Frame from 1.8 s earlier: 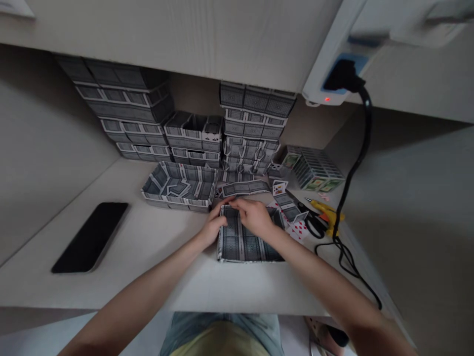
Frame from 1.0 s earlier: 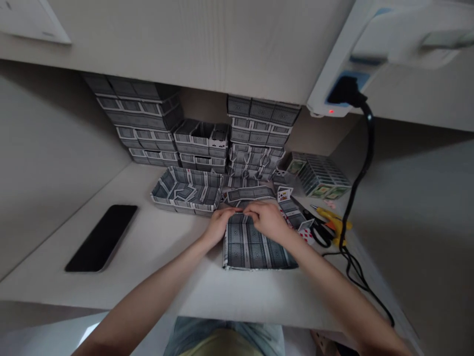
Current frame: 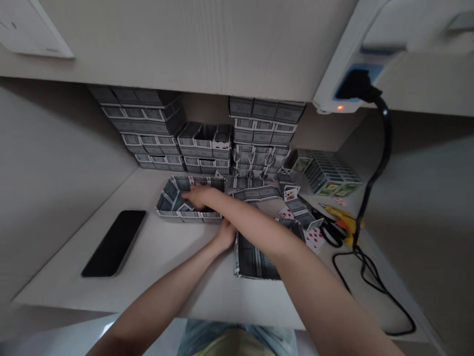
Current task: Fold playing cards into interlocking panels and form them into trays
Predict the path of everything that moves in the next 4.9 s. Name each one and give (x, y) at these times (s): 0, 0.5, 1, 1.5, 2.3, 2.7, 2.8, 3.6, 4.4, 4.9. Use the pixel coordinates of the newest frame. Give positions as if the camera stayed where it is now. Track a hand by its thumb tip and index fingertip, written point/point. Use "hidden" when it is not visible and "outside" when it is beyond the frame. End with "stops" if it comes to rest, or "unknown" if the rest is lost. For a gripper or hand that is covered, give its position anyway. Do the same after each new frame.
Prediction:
rectangular playing-card tray: (263, 253) (267, 250) (272, 249) (272, 247) (269, 248) stops
bunch of folded cards: (189, 202) (193, 181) (260, 219) (256, 253) stops
folded grey-backed card: hidden hidden hidden hidden hidden hidden (262, 242) (285, 204) (261, 214) (259, 216)
left hand: (242, 216)/(246, 208) (243, 217)/(250, 221) (236, 217)/(240, 205) (222, 221)/(225, 196) (230, 213)/(238, 201) (245, 220)/(254, 216) (245, 219)/(253, 215) stops
right hand: (194, 207)/(181, 201) (204, 190)/(197, 178) (269, 235)/(256, 216) (285, 201)/(285, 201) (278, 204)/(276, 205) (265, 245)/(270, 234) (263, 250)/(265, 232) (286, 207)/(290, 214) (269, 215)/(259, 214) (263, 214)/(254, 215)

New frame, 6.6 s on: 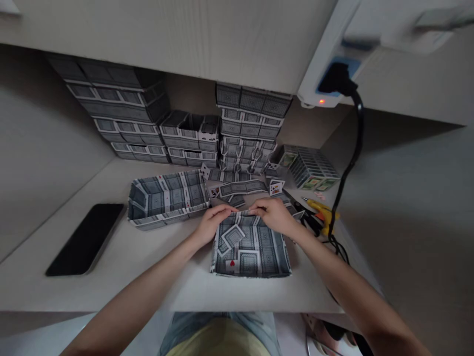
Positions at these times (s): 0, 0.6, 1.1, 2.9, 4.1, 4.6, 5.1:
rectangular playing-card tray: (250, 245) (249, 249) (251, 243) (244, 252) (248, 239) (248, 242) (247, 243)
folded grey-backed card: hidden hidden hidden hidden hidden (257, 207) (269, 203)
left hand: (232, 211)/(239, 213) (233, 216)/(237, 215) (237, 213)/(242, 207) (241, 224)/(243, 215) (229, 243)/(230, 244) (248, 217)/(249, 210) (270, 197)/(260, 205)
right hand: (252, 211)/(249, 215) (251, 212)/(247, 214) (256, 221)/(255, 210) (247, 220)/(247, 214) (259, 205)/(259, 201) (273, 211)/(267, 204) (270, 210)/(263, 202)

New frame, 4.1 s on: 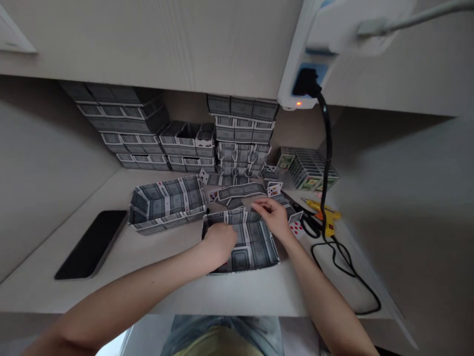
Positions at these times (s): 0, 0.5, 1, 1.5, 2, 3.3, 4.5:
folded grey-backed card: hidden (251, 208) (263, 204) (267, 204) (267, 207) (259, 211) (257, 211)
left hand: (226, 246)/(228, 246) (243, 219)/(244, 212) (262, 197)/(254, 206) (248, 212)/(249, 210) (247, 211)/(248, 211) (249, 217)/(244, 215) (249, 216)/(245, 213)
right hand: (255, 207)/(255, 203) (267, 212)/(261, 205) (264, 211)/(258, 203) (274, 206)/(271, 201) (273, 208)/(269, 204) (263, 212)/(258, 210) (257, 210)/(253, 210)

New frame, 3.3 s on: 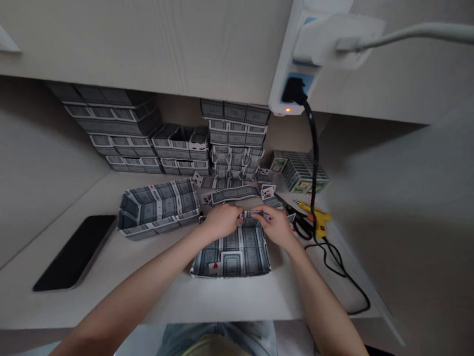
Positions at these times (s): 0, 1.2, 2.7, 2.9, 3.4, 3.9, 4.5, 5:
right hand: (256, 215)/(251, 213) (250, 214)/(247, 214) (264, 216)/(258, 215) (264, 216)/(257, 215) (259, 219)/(249, 219) (258, 215)/(252, 216) (259, 218)/(253, 222) (262, 222)/(252, 221)

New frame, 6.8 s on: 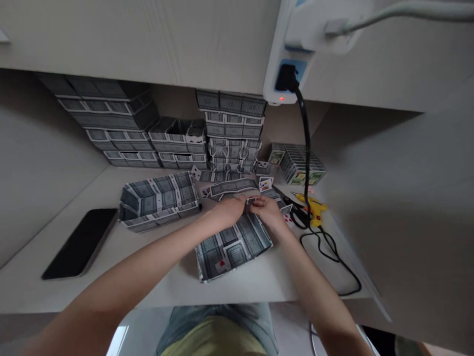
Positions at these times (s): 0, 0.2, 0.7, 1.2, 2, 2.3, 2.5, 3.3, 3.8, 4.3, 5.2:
folded red heart card: (221, 264) (221, 264) (221, 264) (239, 255) (224, 210) (226, 197) (231, 198) (227, 198) (223, 200) stops
right hand: (250, 207)/(251, 198) (258, 203)/(262, 190) (246, 249)/(228, 237) (236, 239)/(233, 241) (236, 213)/(239, 212) (238, 205)/(242, 201) (240, 203)/(244, 193) (237, 201)/(236, 196) (235, 203)/(231, 200) (233, 203)/(230, 200) (237, 201)/(232, 201)

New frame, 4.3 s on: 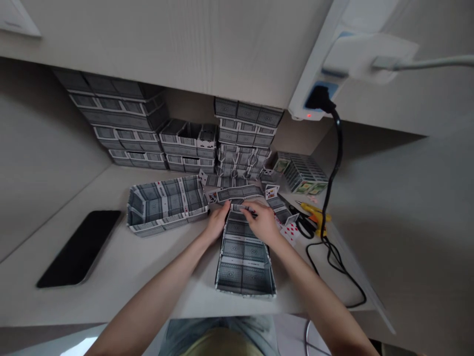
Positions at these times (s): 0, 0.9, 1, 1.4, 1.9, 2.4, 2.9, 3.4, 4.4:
rectangular playing-card tray: (245, 253) (249, 257) (250, 258) (252, 257) (255, 256) stops
left hand: (230, 202)/(240, 211) (234, 205)/(245, 209) (234, 206)/(245, 208) (235, 225)/(243, 207) stops
right hand: (244, 210)/(240, 207) (248, 208)/(242, 208) (247, 209)/(242, 208) (247, 208)/(244, 208) (246, 208)/(240, 208) (246, 208)/(240, 208) (248, 213)/(248, 214) stops

